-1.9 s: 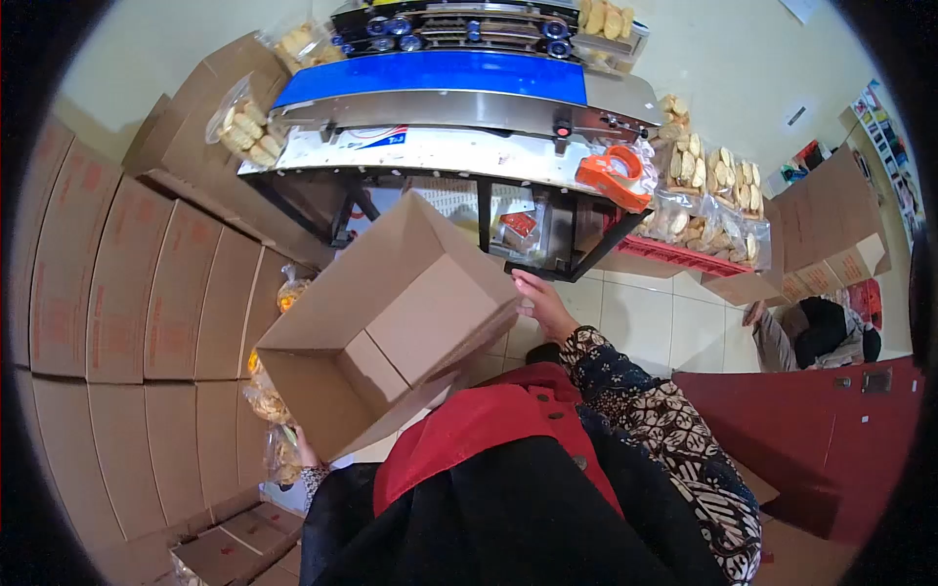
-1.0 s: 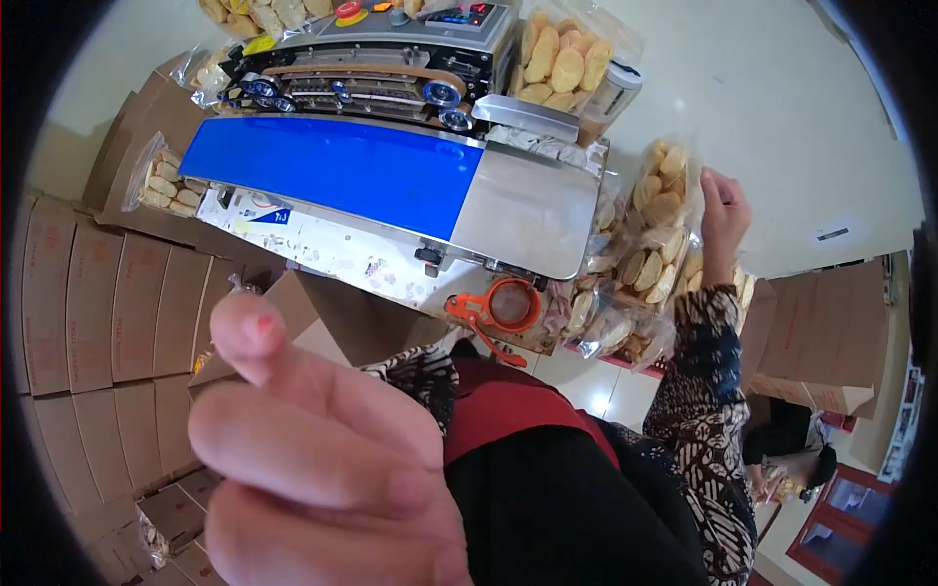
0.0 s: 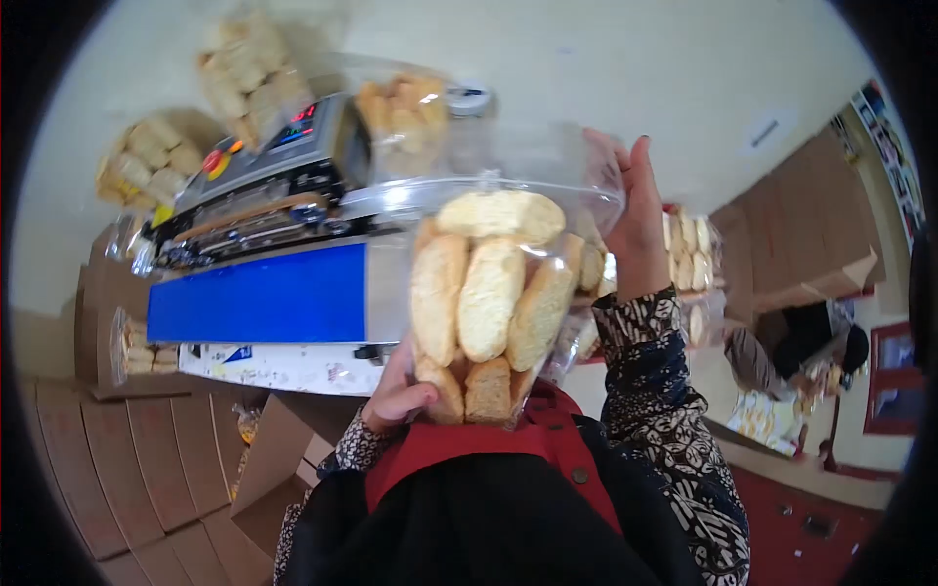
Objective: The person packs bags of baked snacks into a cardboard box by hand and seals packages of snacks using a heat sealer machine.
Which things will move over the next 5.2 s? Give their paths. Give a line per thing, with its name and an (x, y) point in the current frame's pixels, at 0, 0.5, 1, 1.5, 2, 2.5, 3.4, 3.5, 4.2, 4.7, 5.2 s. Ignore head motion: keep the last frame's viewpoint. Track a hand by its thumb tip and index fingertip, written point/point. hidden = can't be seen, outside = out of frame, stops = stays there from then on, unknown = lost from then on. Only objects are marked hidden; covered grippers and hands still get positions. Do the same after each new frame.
clear bag of baked snacks: (491, 293) (471, 187) (501, 191) (540, 183) (541, 184) (612, 215) (341, 547) (307, 540) (332, 410) hidden hidden
clear bag of baked snacks: hidden hidden hidden hidden hidden hidden hidden hidden hidden (592, 233) (588, 212)
left hand: (434, 392)/(440, 313) (485, 283)/(472, 243) (583, 284)/(541, 232) (609, 270)/(569, 228) (602, 276)/(570, 229) (665, 322)/(617, 250) outside outside/(280, 585) (317, 414)/(317, 409) (270, 437)/(278, 435) (467, 388)/(476, 368)
right hand: (622, 139)/(585, 144) (856, 443)/(832, 428) (869, 420)/(845, 417) unknown

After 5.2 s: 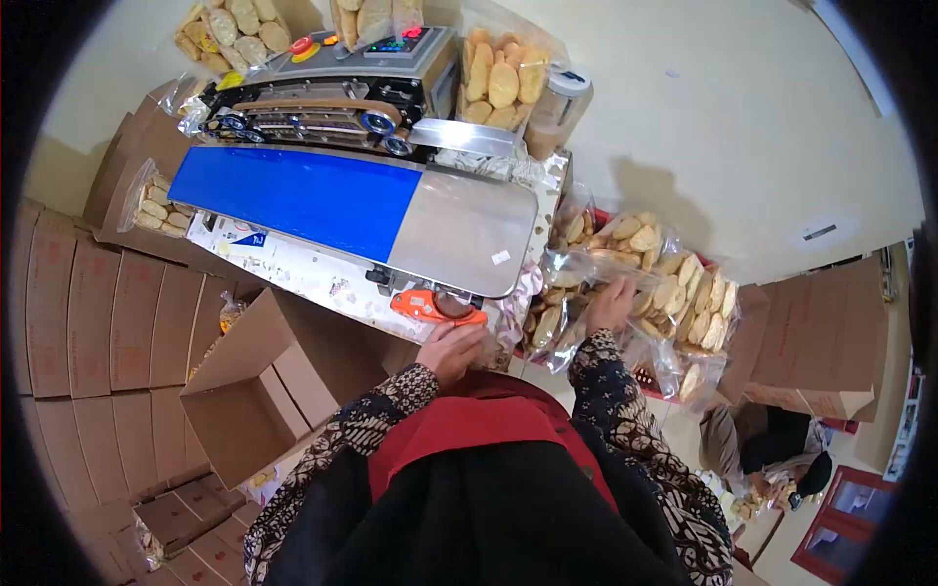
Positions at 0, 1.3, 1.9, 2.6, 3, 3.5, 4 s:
clear bag of baked snacks: (627, 252) (430, 251) (346, 240) (265, 202) stops
clear bag of baked snacks: (676, 289) (676, 289) (676, 289) (688, 284) (613, 289) (420, 261) (344, 239)
left hand: (470, 364)/(486, 349) (311, 265)/(364, 258) (270, 262)/(310, 248) (310, 304)/(314, 299) (492, 336)/(503, 232) (354, 289)/(405, 281) (310, 265)/(360, 261)
right hand: (624, 277)/(622, 277) (495, 132)/(497, 128) (625, 330)/(643, 325) (680, 299)/(680, 289) (745, 146)/(742, 127) (450, 136)/(440, 135) (456, 133)/(452, 123)

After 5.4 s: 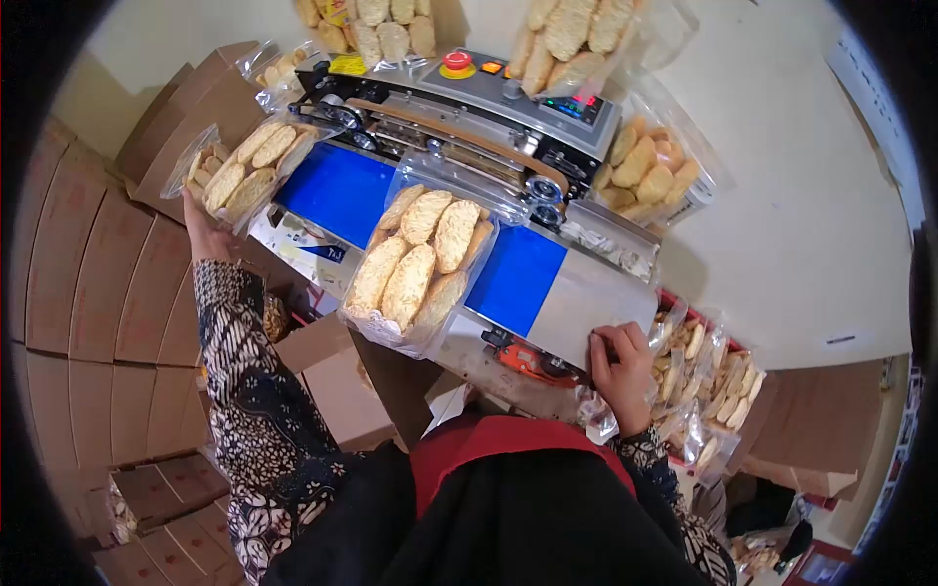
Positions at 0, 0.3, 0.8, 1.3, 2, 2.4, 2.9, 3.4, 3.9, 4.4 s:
clear bag of baked snacks: (252, 168) (248, 166) (228, 185) (311, 302) (665, 320) (664, 300) stops
clear bag of baked snacks: (418, 261) (418, 261) (418, 261) (418, 261) (418, 261) (418, 261) (236, 180) (227, 215) (296, 417) (362, 405)
left hand: (186, 187)/(214, 176) (192, 180)/(215, 177) (191, 220)/(185, 255) (219, 446)/(192, 389) (200, 241)/(202, 246) (181, 213)/(202, 240) (183, 191)/(213, 192) (188, 236)/(198, 236) (248, 468)/(259, 441) (328, 403)/(343, 410)
right hand: (600, 338)/(602, 336) (599, 337)/(602, 335) (599, 338)/(602, 337) (547, 399)/(538, 334) (778, 388)/(748, 336) (773, 355)/(750, 303) (780, 423)/(823, 360) (762, 462)/(782, 397) (385, 421)/(374, 374) (355, 429)/(355, 421)

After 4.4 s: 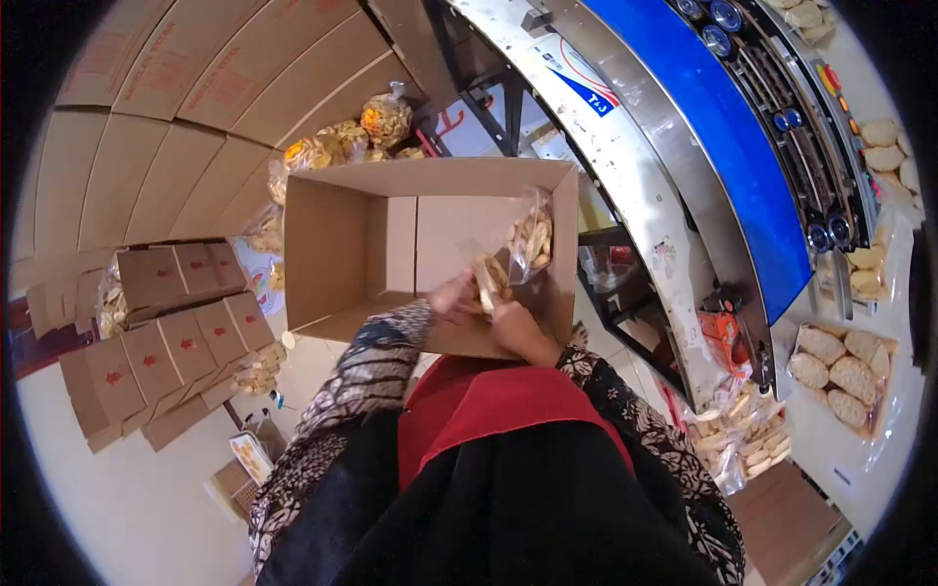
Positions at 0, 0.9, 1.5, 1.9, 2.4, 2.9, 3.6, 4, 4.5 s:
clear bag of baked snacks: (840, 375) (842, 355) (436, 287) (464, 296) (477, 314) (476, 315) (476, 315) hidden hidden
clear bag of baked snacks: (491, 283) (522, 296) (524, 295) (525, 294) hidden hidden hidden hidden hidden
clear bag of baked snacks: hidden hidden hidden hidden (760, 449) (762, 450) (831, 442) (832, 404) (854, 393)
left hand: (469, 270)/(471, 281) (502, 283)/(489, 288) (407, 282)/(403, 281) (450, 297)/(451, 290) (458, 287)/(462, 275) (691, 269)/(699, 264) (805, 442)/(817, 378) (810, 382)/(799, 335) (808, 314)/(791, 306)
right hand: (493, 316)/(493, 305) (887, 421)/(888, 402) (492, 311)/(487, 282) (629, 422)/(623, 411) (712, 457)/(711, 455) (730, 463)/(724, 462) (880, 449)/(881, 439) (856, 361)/(854, 353) (847, 338)/(847, 331)

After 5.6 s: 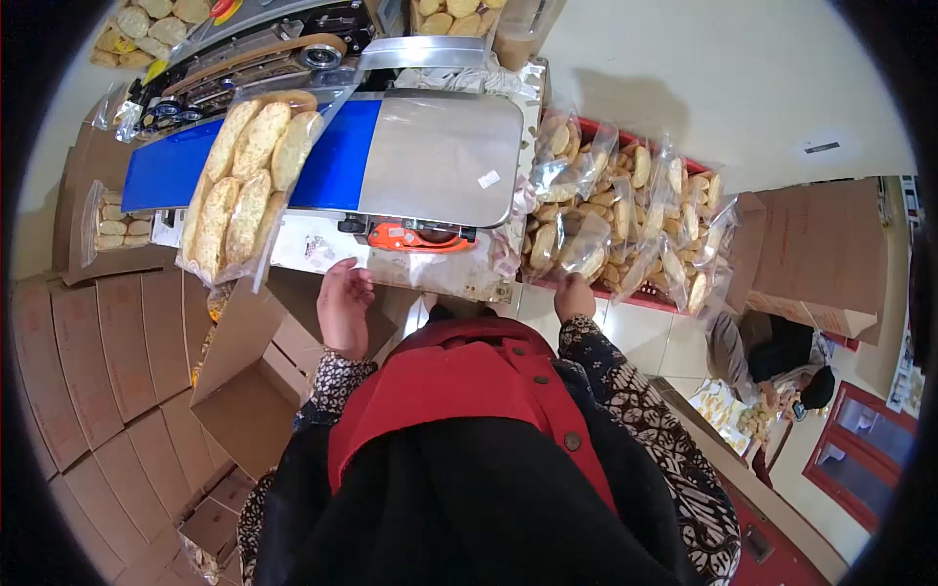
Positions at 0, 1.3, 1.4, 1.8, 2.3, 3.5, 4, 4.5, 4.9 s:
clear bag of baked snacks: (249, 183) (249, 183) (249, 183) (249, 183) (249, 183) (115, 208) (93, 257) (142, 407) (225, 431)
clear bag of baked snacks: (575, 246) (379, 204) (360, 203) (276, 204) (268, 194) (114, 212) stops
clear bag of baked snacks: hidden hidden hidden hidden (608, 261) (376, 186) (366, 189) (299, 158) (299, 158)
left hand: (335, 268)/(351, 261) (316, 250)/(362, 229) (303, 243)/(351, 230) (263, 241)/(309, 227) (193, 254)/(242, 232) (92, 248)/(108, 236) (97, 293)/(103, 326) (175, 473)/(166, 448) (230, 488)/(228, 454)
right hand: (556, 279)/(565, 278) (511, 61)/(518, 65) (499, 60)/(508, 66) (570, 205)/(581, 188) (593, 288)/(607, 276) (514, 60)/(486, 52) (450, 49)/(437, 57) (375, 62)/(403, 35) (224, 394)/(207, 342)

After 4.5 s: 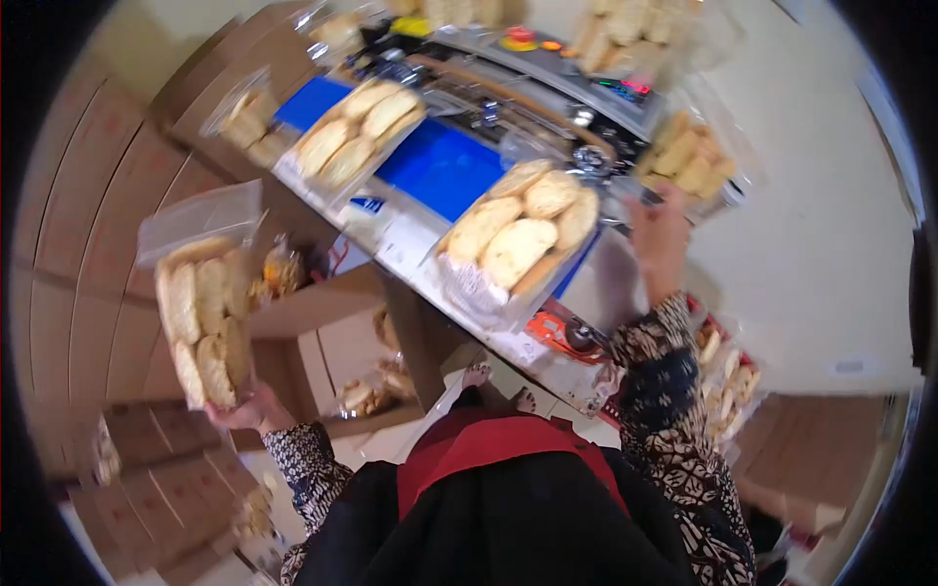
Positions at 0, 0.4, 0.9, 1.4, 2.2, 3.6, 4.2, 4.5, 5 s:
clear bag of baked snacks: (397, 379) hidden hidden hidden hidden (384, 370) stops
clear bag of baked snacks: (205, 315) (277, 391) (306, 344) (301, 329) (286, 333) hidden hidden hidden hidden
clear bag of baked snacks: (355, 135) (355, 135) (355, 135) (255, 120) (256, 385) (283, 333) (283, 333) hidden hidden
clear bag of baked snacks: (516, 234) (516, 234) (516, 234) (516, 234) (516, 234) (309, 92) (297, 160) (394, 366) (400, 310)
left hand: (203, 401)/(197, 367) (243, 443)/(253, 408) (206, 242)/(202, 231) (247, 116)/(273, 120) (230, 387)/(236, 373) (239, 101)/(261, 117) (226, 226)/(213, 212) (230, 361)/(257, 326) (325, 355)/(324, 347)
right hand: (636, 203)/(658, 196) (348, 366)/(350, 308) (315, 353)/(316, 354) (318, 353)/(310, 336) (272, 358)/(276, 366) (365, 373)/(369, 361) (315, 307)/(314, 280) (322, 314)/(343, 275) (301, 341)/(292, 283)

